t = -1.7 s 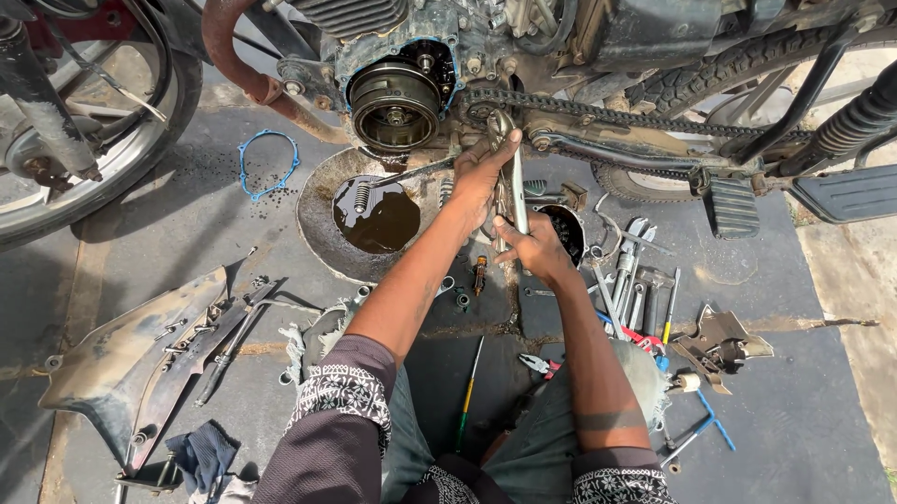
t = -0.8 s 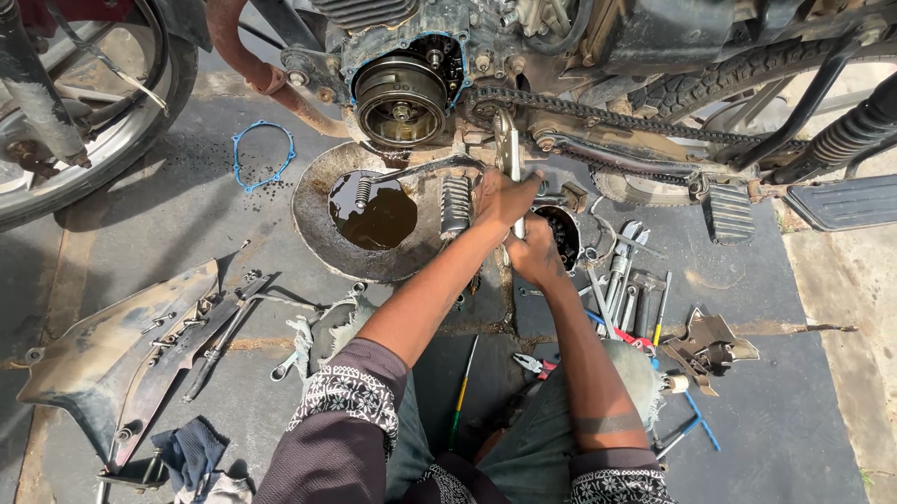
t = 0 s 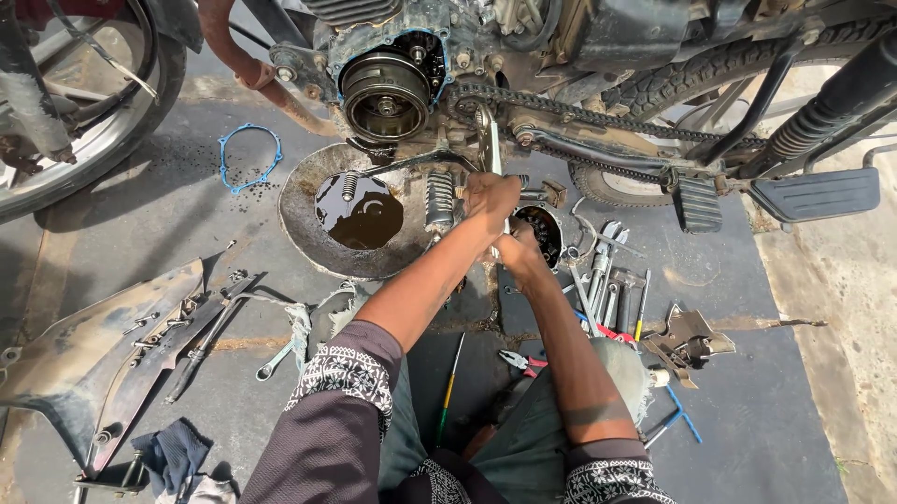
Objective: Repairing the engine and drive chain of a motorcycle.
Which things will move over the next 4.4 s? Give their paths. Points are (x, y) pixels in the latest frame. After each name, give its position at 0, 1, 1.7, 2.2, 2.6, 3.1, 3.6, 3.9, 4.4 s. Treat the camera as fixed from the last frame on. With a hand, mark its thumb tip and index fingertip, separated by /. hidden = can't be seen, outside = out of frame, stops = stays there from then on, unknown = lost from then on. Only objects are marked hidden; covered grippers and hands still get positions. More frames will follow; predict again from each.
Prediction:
left hand: (518, 177)/(509, 198) (531, 185)/(519, 206) (541, 184)/(525, 208) (526, 190)/(510, 205) (523, 189)/(491, 190) (513, 187)/(507, 196) (543, 170)/(514, 199) (533, 174)/(499, 191) (506, 157)/(481, 172)
right hand: (487, 231)/(499, 217) (492, 246)/(477, 247) (501, 246)/(492, 239) (507, 255)/(502, 273) (506, 251)/(501, 268) (495, 250)/(509, 230) (495, 243)/(481, 240) (494, 232)/(482, 230) (492, 232)/(491, 233)

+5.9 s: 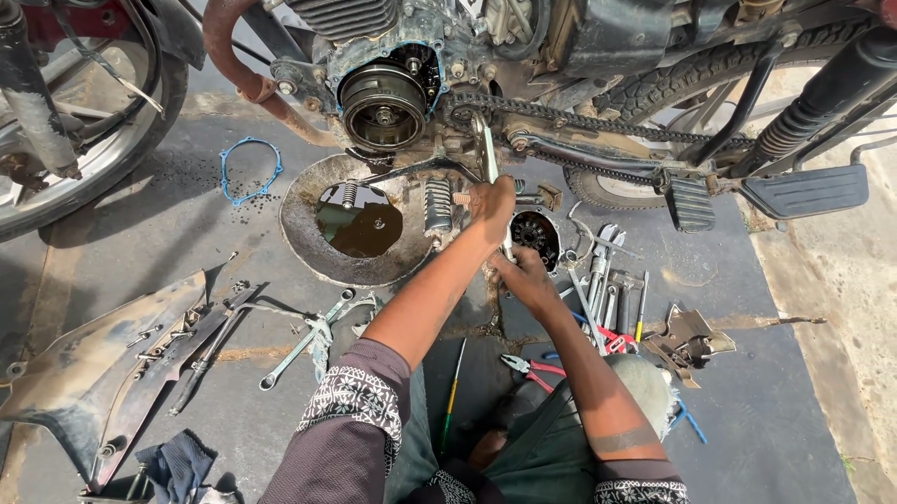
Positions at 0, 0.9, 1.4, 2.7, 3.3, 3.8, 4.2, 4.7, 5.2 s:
left hand: (505, 188)/(494, 195) (503, 182)/(483, 192) (504, 180)/(486, 192) (508, 181)/(498, 195) (530, 183)/(521, 204) (529, 187)/(505, 202) (516, 188)/(491, 196) (528, 169)/(493, 191) (527, 165)/(521, 180)
right hand: (491, 257)/(487, 263) (479, 268)/(490, 259) (497, 266)/(520, 260) (492, 253)/(481, 258) (505, 244)/(501, 235) (498, 248)/(489, 243) (501, 244)/(496, 238) (502, 236)/(492, 234) (497, 234)/(506, 215)

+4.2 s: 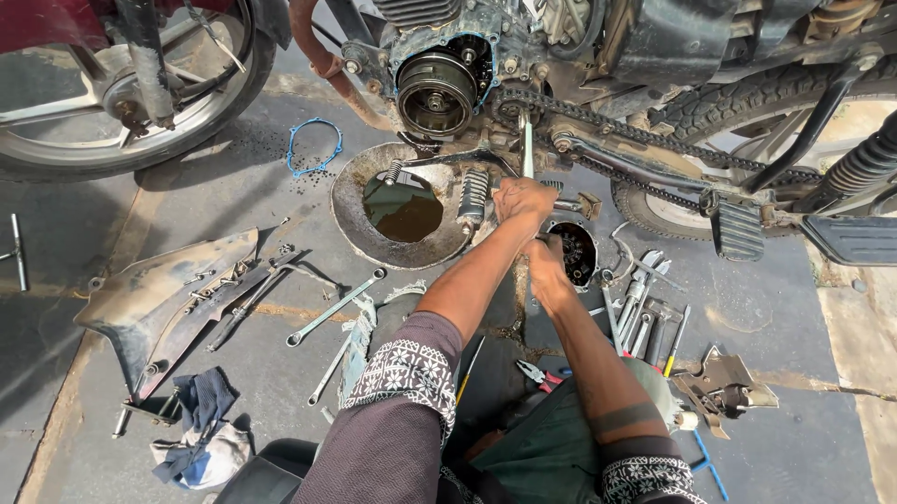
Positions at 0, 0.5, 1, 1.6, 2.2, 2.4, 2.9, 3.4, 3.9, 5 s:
left hand: (548, 193)/(522, 198) (560, 172)/(523, 190) (559, 168)/(552, 183) (559, 166)/(559, 175) (565, 173)/(562, 174) (556, 167)/(540, 175) (551, 157)/(550, 176) (558, 171)/(550, 178) (541, 163)/(533, 170) (544, 169)/(545, 181)
right hand: (523, 243)/(520, 237) (523, 234)/(514, 231) (520, 232)/(532, 215) (527, 217)/(530, 229) (533, 215)/(552, 220) (532, 217)/(552, 219) (518, 237)/(522, 234) (523, 244)/(528, 239) (514, 243)/(536, 234) (510, 253)/(523, 275)

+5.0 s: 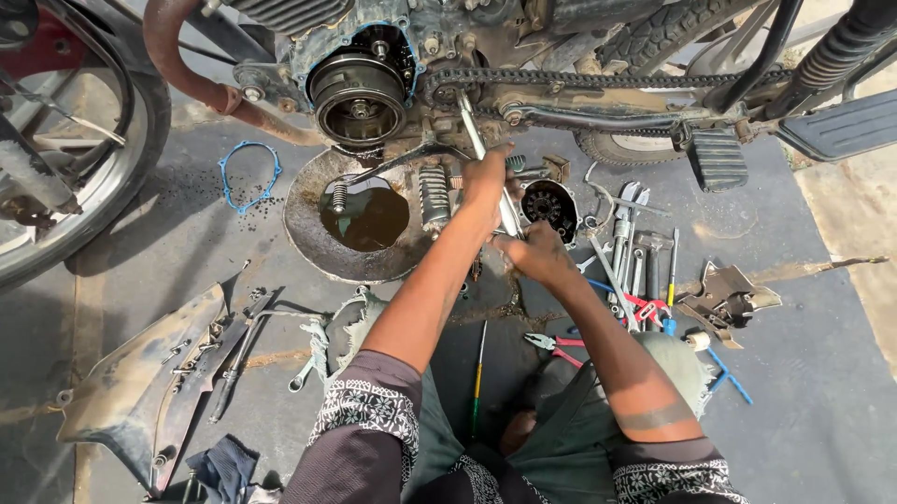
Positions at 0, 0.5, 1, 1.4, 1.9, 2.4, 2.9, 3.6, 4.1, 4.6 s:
left hand: (506, 147)/(510, 159) (503, 154)/(507, 166) (519, 166)/(510, 184) (526, 182)/(504, 194) (527, 256)/(444, 180) (507, 256)/(440, 184) (515, 255)/(457, 206) (526, 245)/(470, 205) (530, 243)/(488, 228) (527, 236)/(497, 239)
right hand: (494, 246)/(514, 263) (507, 238)/(527, 242) (497, 242)/(517, 214) (498, 205)/(490, 188) (479, 180)/(466, 168) (470, 175)/(463, 168) (469, 172)/(462, 165) (477, 169)/(468, 167) (480, 168)/(479, 178) (475, 163)/(470, 169)

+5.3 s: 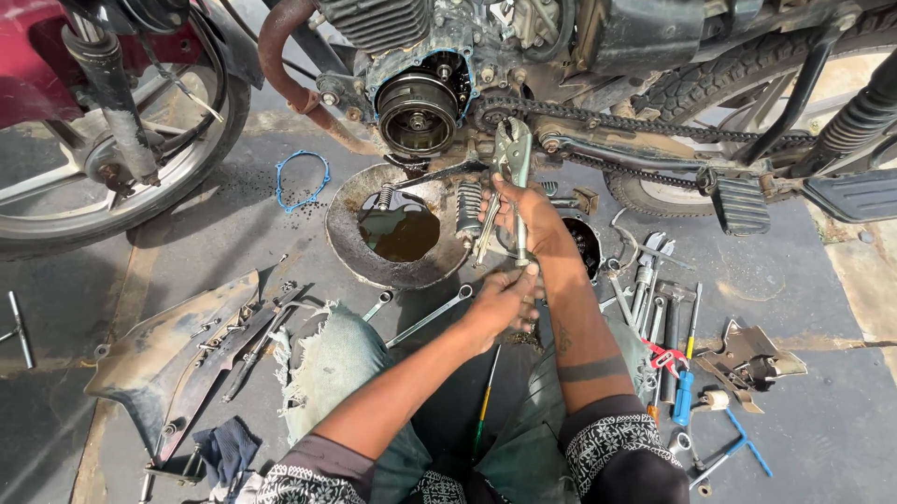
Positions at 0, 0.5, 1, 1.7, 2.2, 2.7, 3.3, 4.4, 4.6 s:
left hand: (528, 266)/(506, 271) (517, 257)/(535, 273) (531, 266)/(537, 279) (515, 260)/(520, 278) (528, 264)/(522, 269) (533, 263)/(529, 261) (536, 263)/(530, 280) (520, 261)/(519, 280) (518, 265)/(522, 277)
right hand: (493, 178)/(490, 181) (491, 176)/(490, 181) (492, 181)/(489, 186) (494, 182)/(493, 189) (495, 205)/(492, 212) (502, 199)/(488, 212) (501, 200)/(492, 218) (489, 200)/(485, 212) (491, 200)/(488, 207)

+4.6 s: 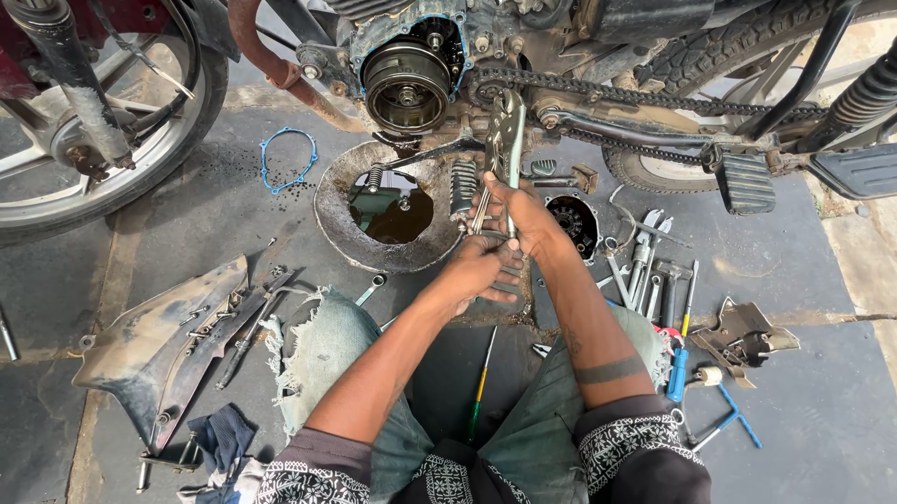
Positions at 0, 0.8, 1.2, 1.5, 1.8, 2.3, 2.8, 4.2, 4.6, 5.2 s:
silver locking pliers: (505, 154) (503, 162) (497, 155) (493, 158) (497, 155) (498, 152) (499, 153) hidden (471, 177) (509, 154)
left hand: (514, 243)/(517, 255) (513, 237)/(492, 232) (514, 209)/(453, 167) (524, 178)/(477, 162) (528, 164)/(475, 159) (534, 159)/(472, 154) (536, 155)/(484, 159) unknown
right hand: (486, 175)/(482, 183) (484, 171)/(475, 185) (481, 168)/(473, 180) (472, 195)/(471, 190) (471, 212)/(474, 195) (472, 213)/(472, 204) (473, 210)/(468, 207) unknown

